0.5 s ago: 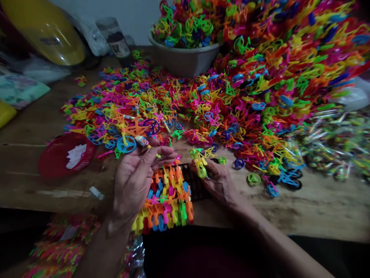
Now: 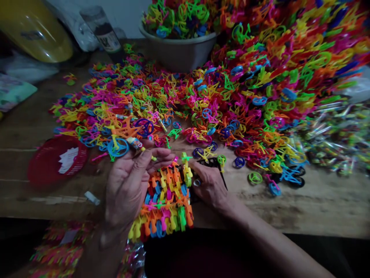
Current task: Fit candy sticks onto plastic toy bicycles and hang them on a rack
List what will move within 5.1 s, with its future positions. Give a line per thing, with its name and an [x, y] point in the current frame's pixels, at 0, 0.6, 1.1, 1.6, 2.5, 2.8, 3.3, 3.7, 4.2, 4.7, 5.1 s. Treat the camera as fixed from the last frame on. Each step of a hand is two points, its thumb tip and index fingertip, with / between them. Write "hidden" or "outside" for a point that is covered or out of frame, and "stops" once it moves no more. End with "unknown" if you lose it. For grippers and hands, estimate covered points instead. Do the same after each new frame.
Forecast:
yellow toy bicycle with green handlebars: [187, 170] [184, 175] stops
orange toy bicycle with blue and purple wheels: [128, 134] [131, 135] [156, 121] [207, 125] [218, 175] [211, 191] [202, 197] [201, 204] [200, 209] [195, 210] [195, 210]
left hand: [152, 151]/[155, 146] [152, 151]/[156, 146] [179, 149]/[169, 144] [203, 153]/[191, 151] [193, 157]/[191, 143] [188, 161]/[188, 159] [189, 161]/[189, 156] [189, 161]/[189, 155] [205, 191]/[202, 184] [206, 205]/[208, 180] [145, 124]/[138, 125]
right hand: [194, 178]/[187, 174] [194, 184]/[186, 178] [201, 156]/[191, 152] [198, 148]/[191, 158] [213, 184]/[213, 189] [210, 199]/[204, 202] [207, 204]/[200, 206] [207, 208]/[203, 212] [203, 206]/[195, 203] [213, 156]/[204, 158] [160, 125]/[167, 127]

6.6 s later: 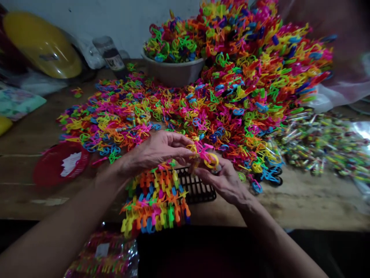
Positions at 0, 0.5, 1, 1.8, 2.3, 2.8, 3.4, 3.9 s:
pink toy bicycle with yellow wheels: [203, 154] [205, 173] [186, 173] [183, 175] stops
orange toy bicycle with yellow and red wheels: hidden hidden hidden hidden hidden hidden [161, 130] [199, 165]
left hand: [194, 153]/[196, 149] [170, 151]/[175, 139] [172, 161]/[174, 163] [173, 163]/[176, 165] [120, 143]/[123, 144] [92, 130]/[95, 124] [139, 118]/[134, 123] [142, 110]/[144, 121]
right hand: [195, 172]/[196, 170] [203, 182]/[200, 181] [190, 181]/[183, 175] [190, 185]/[182, 180] [194, 167]/[189, 170] [125, 130]/[125, 131] [172, 139]/[171, 137] [214, 178]/[209, 176]

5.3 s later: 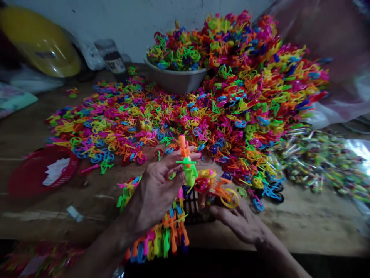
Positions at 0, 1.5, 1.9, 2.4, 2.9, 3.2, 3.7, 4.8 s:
orange toy bicycle with yellow and red wheels: [217, 188] [213, 159] [212, 155] [212, 153] [220, 147] [218, 152] [212, 153] [204, 166]
orange toy bicycle with green wheel: [187, 161] [201, 146] [196, 138] [190, 138] [189, 124] [197, 131] [183, 135] [197, 144]
left hand: [195, 172]/[201, 160] [204, 155]/[204, 149] [198, 158]/[197, 152] [196, 153]/[191, 152] [197, 141]/[202, 138] [202, 146]/[206, 147] [187, 151]/[199, 161] [197, 158]/[199, 150]
right hand: [210, 207]/[206, 211] [217, 167]/[218, 185] [210, 167]/[212, 182] [214, 160]/[214, 176] [222, 151]/[226, 170] [219, 159]/[217, 173] [210, 164]/[215, 176] [199, 172]/[203, 188]

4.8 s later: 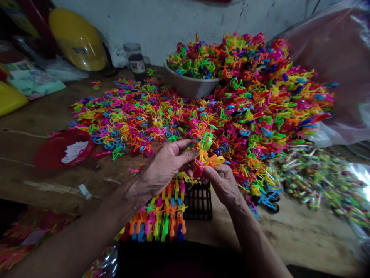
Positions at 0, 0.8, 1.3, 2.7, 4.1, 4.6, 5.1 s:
orange toy bicycle with yellow and red wheels: [208, 162] [206, 165] [205, 172] [202, 170] [195, 156] stops
orange toy bicycle with green wheel: [205, 141] [199, 144] [196, 145] [186, 143] [176, 135] [190, 141] hidden
wrapped candy stick: hidden hidden hidden hidden [213, 161] [207, 152] [208, 152]
left hand: [204, 153]/[206, 147] [202, 160]/[199, 153] [205, 169]/[203, 161] [200, 166]/[205, 156] [191, 158]/[187, 152] [200, 162]/[201, 153] [207, 161]/[203, 159]
right hand: [203, 168]/[204, 183] [206, 171]/[208, 184] [208, 175]/[218, 190] [205, 177]/[211, 190] [227, 164]/[223, 157] [212, 170]/[204, 159] [213, 171]/[204, 160]

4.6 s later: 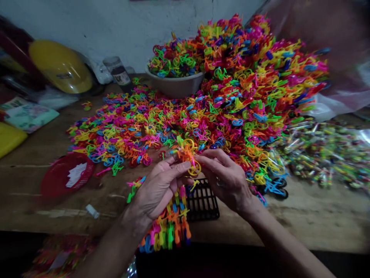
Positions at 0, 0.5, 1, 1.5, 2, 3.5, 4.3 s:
orange toy bicycle with yellow and red wheels: [188, 157] [188, 158] [189, 160] [189, 169] [189, 159] [189, 156] [191, 155]
left hand: [192, 164]/[192, 155] [197, 163]/[195, 161] [199, 166]/[197, 159] [195, 176]/[198, 171] [195, 170]/[196, 171] [197, 165]/[196, 165] [199, 163]/[203, 172]
right hand: [206, 170]/[195, 160] [208, 171]/[196, 162] [211, 173]/[204, 163] [202, 191]/[197, 184] [203, 176]/[201, 170] [202, 169]/[198, 166] [205, 171]/[202, 166]

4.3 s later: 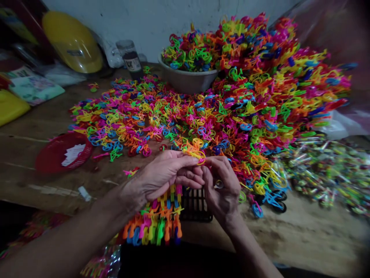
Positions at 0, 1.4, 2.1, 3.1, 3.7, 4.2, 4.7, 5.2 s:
orange toy bicycle with yellow and red wheels: [194, 151] [198, 154] [201, 156] [204, 158] [210, 159] [205, 164] [201, 164] [198, 165]
left hand: [201, 161]/[204, 171] [202, 169]/[202, 174] [206, 171]/[205, 174] [211, 172]/[210, 178] [208, 159]/[201, 151] [215, 159]/[215, 153] [210, 155]/[204, 152] [214, 156]/[204, 157]
right hand: [206, 171]/[203, 165] [210, 169]/[205, 167] [209, 174]/[205, 168] [216, 173]/[211, 171] [219, 165]/[215, 169] [215, 157]/[209, 162] [208, 153]/[205, 166] [208, 161]/[210, 171]

